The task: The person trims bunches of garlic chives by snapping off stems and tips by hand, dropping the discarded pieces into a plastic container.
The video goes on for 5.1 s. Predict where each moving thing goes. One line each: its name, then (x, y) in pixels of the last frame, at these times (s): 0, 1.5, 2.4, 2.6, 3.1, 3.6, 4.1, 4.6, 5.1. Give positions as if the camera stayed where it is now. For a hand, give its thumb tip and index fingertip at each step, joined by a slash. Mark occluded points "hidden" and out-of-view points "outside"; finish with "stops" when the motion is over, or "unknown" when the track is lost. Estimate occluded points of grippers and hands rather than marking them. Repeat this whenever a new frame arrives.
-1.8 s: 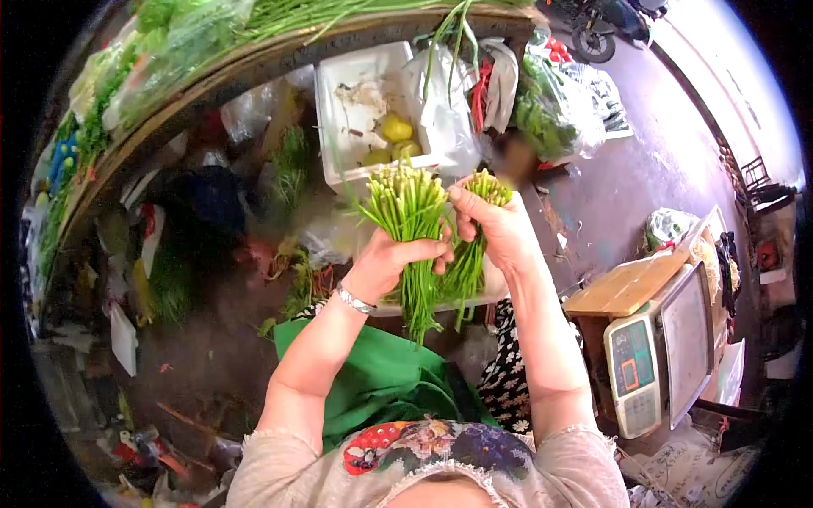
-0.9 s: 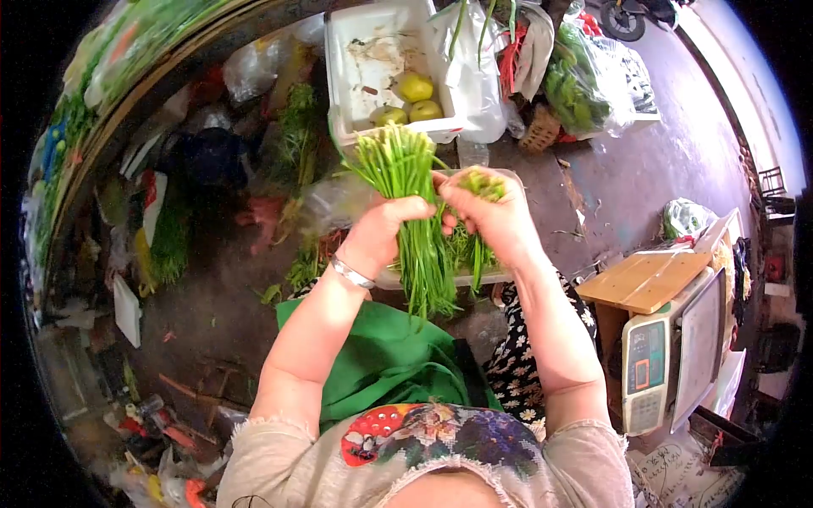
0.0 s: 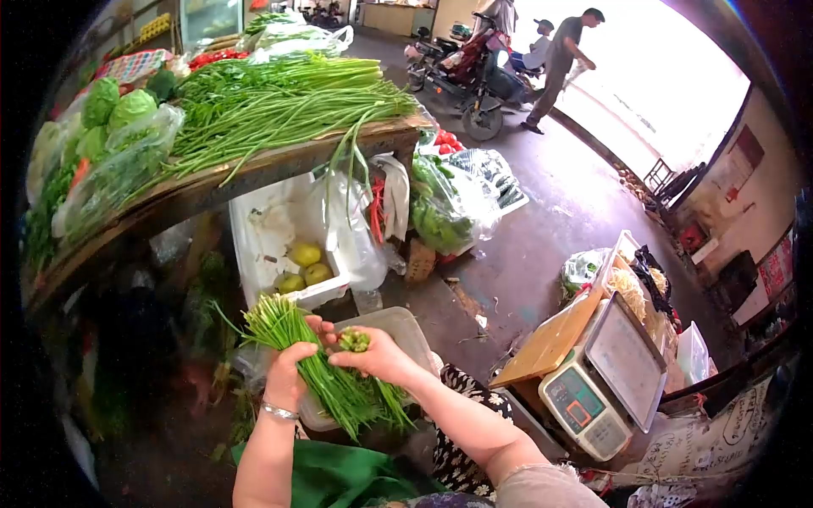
small bunch of garlic chives: (372, 372) (372, 352) (404, 333) (419, 328) (395, 351) (387, 352) (394, 347) (415, 329) (419, 322)
left hand: (313, 347)/(318, 321) (343, 351)/(345, 340) (333, 352)/(337, 345) (330, 353)/(333, 344) (337, 356)/(338, 342) (332, 352)/(332, 339) (330, 351)/(327, 336) (322, 350)/(318, 337) (331, 356)/(332, 341)
right hand: (332, 358)/(335, 346) (354, 318)/(357, 319) (420, 278)/(416, 282) (431, 275)/(428, 278) (358, 324)/(359, 314) (375, 306)/(373, 308) (381, 300)/(382, 298) (394, 300)/(399, 295) (436, 269)/(434, 268)

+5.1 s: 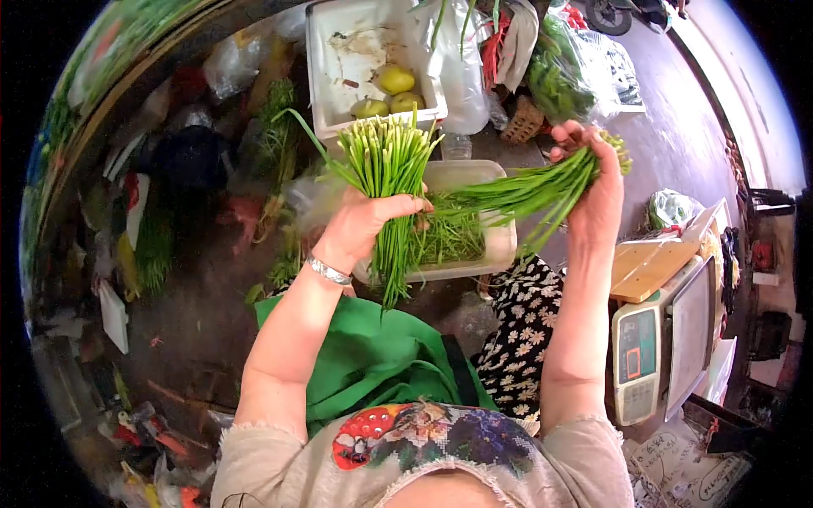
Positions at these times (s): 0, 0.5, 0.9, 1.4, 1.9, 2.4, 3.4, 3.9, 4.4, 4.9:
large bunch of garlic chives: (393, 199) (409, 208) (407, 199) (448, 218) (431, 256) (491, 238) (471, 161) (498, 183) (555, 268) (593, 296)
small bunch of garlic chives: (546, 187) (486, 219) (473, 238) (474, 228) hidden hidden hidden hidden hidden hidden
translucent plastic container: (440, 225) (440, 225) (440, 225) (440, 225) (440, 225) (440, 225) (440, 225) (440, 225) (445, 204) (460, 283)
left hand: (418, 200)/(421, 180) (430, 214)/(448, 189) (436, 213)/(435, 195) (447, 242)/(448, 200) (462, 303)/(462, 264) (477, 284)/(482, 193) (327, 360)/(324, 359) (316, 336)/(312, 332) (359, 246)/(355, 229) (387, 240)/(402, 213)
right hand: (590, 127)/(586, 125) (470, 162)/(468, 160) (433, 202)/(436, 171) (432, 213)/(431, 185) (427, 279)/(409, 238) (483, 254)/(462, 211) (486, 152)/(485, 133) (520, 174)/(521, 164) (589, 266)/(597, 230) (622, 292)/(622, 267)

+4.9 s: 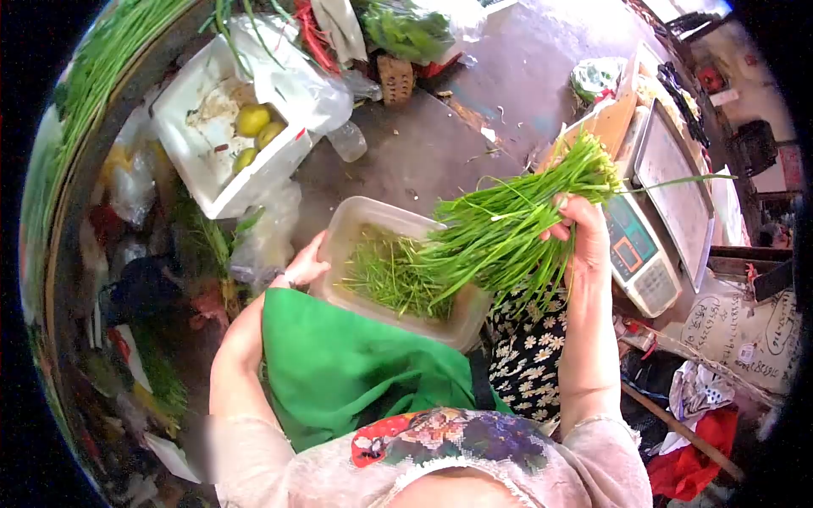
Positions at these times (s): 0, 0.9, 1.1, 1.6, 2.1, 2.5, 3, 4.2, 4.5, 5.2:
large bunch of garlic chives: (527, 222) (534, 205) (510, 219) (426, 214) (382, 226) (383, 219) (380, 218) (345, 215) (394, 226) (360, 217)
small bunch of garlic chives: hidden hidden hidden (520, 263) (506, 264) (495, 246) (508, 229) (564, 206) (467, 255) (556, 193)
translucent plastic container: (401, 273) (428, 246) stops
left hand: (325, 266)/(326, 233) (514, 188)/(469, 93) (526, 255)/(499, 161) (458, 245)/(460, 196) (411, 233)/(432, 194) (418, 228)/(425, 197) (417, 222)/(414, 201) (378, 200)/(374, 190) (428, 235)/(427, 203) (399, 216)/(395, 191)
right hand: (557, 202)/(547, 170) (544, 184)/(529, 156) (496, 192)/(488, 153) (478, 234)/(467, 179) (486, 199)/(469, 201) (480, 173)/(475, 172) (510, 153)/(512, 157) (565, 131)/(566, 132) (449, 191)/(448, 178) (573, 135)/(571, 140)

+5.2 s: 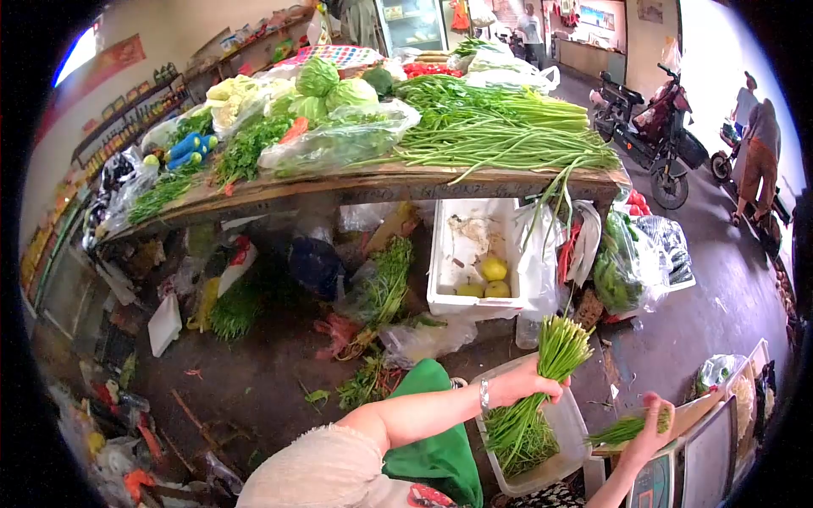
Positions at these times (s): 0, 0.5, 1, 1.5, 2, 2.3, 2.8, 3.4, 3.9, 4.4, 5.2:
large bunch of garlic chives: (544, 378) (550, 417) (553, 401) (554, 389) (555, 392) (554, 390) (549, 379) (556, 387) (554, 389) (547, 378) (554, 391)
small bunch of garlic chives: (631, 428) (575, 443) (586, 432) (585, 429) (585, 430) (588, 429) (627, 428) (592, 430) (586, 427) (620, 423) (583, 426)
left hand: (563, 390)/(566, 379) (555, 437)/(569, 427) (566, 409)/(579, 394) (571, 397)/(582, 389) (568, 402)/(575, 389) (567, 399)/(570, 388) (565, 382)/(570, 373) (570, 395)/(575, 383) (571, 397)/(577, 381) (560, 380)/(567, 374) (568, 397)/(575, 390)
right hand: (659, 398)/(657, 401) (596, 402)/(591, 392) (617, 393)/(616, 385) (606, 393)/(603, 391) (602, 394)/(601, 394) (613, 394)/(613, 392) (654, 399)/(654, 400) (614, 391)/(612, 394) (604, 390)/(602, 390) (650, 398)/(650, 396) (585, 393)/(584, 394)

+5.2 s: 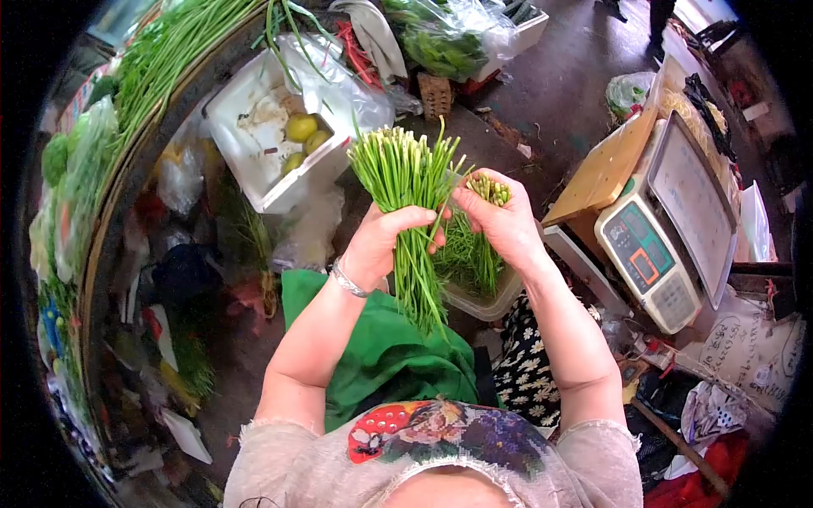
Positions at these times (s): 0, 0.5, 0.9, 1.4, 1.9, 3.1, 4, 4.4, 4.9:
large bunch of garlic chives: (410, 216) (402, 213) (405, 210) (411, 214) (419, 220) (396, 205) (408, 203) stops
small bunch of garlic chives: (485, 232) (505, 235) (508, 224) (510, 220) (485, 237) (550, 204) (506, 219) (478, 226) (482, 225)
left hand: (432, 212)/(441, 195) (422, 211)/(432, 196) (429, 208)/(430, 192) (434, 211)/(432, 192) (444, 222)/(442, 203) (422, 200)/(419, 186) (440, 209)/(435, 179) (445, 221)/(441, 191) (445, 218)/(437, 196)
right hand: (455, 192)/(456, 192) (478, 181)/(476, 178) (504, 158)/(508, 169) (517, 150)/(515, 161) (469, 183)/(473, 184) (598, 145)/(592, 150) (489, 173)/(494, 167) (453, 199)/(457, 187) (465, 210)/(468, 181)

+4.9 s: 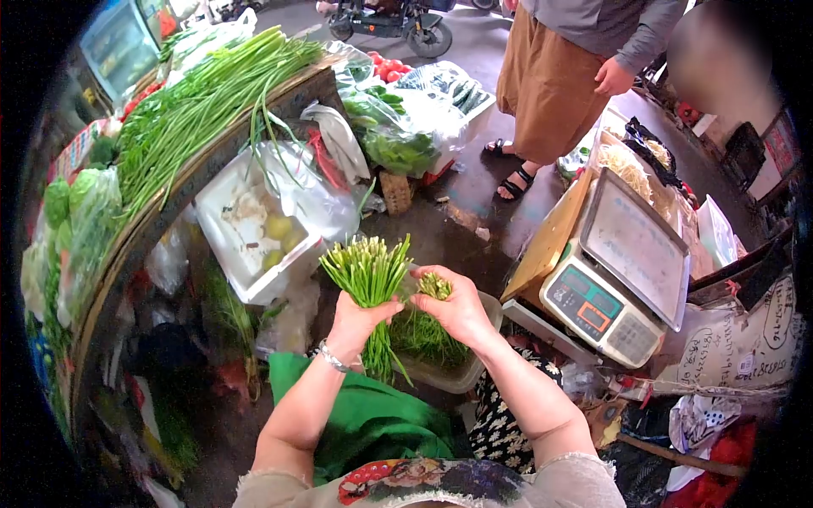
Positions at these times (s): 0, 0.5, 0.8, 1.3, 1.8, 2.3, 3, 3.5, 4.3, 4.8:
small bunch of garlic chives: (432, 309) (454, 312) (466, 305) (441, 312) (437, 305) (444, 307) (454, 297) (463, 284) (471, 283) (450, 300)
right hand: (416, 298)/(417, 274) (434, 295)/(432, 268) (435, 283)/(442, 280) (417, 284)/(420, 284) (410, 285)/(415, 274) (419, 282)/(426, 286) (427, 271)/(431, 267) (495, 226)/(489, 230) (495, 225)/(492, 228) (429, 268)/(429, 262)

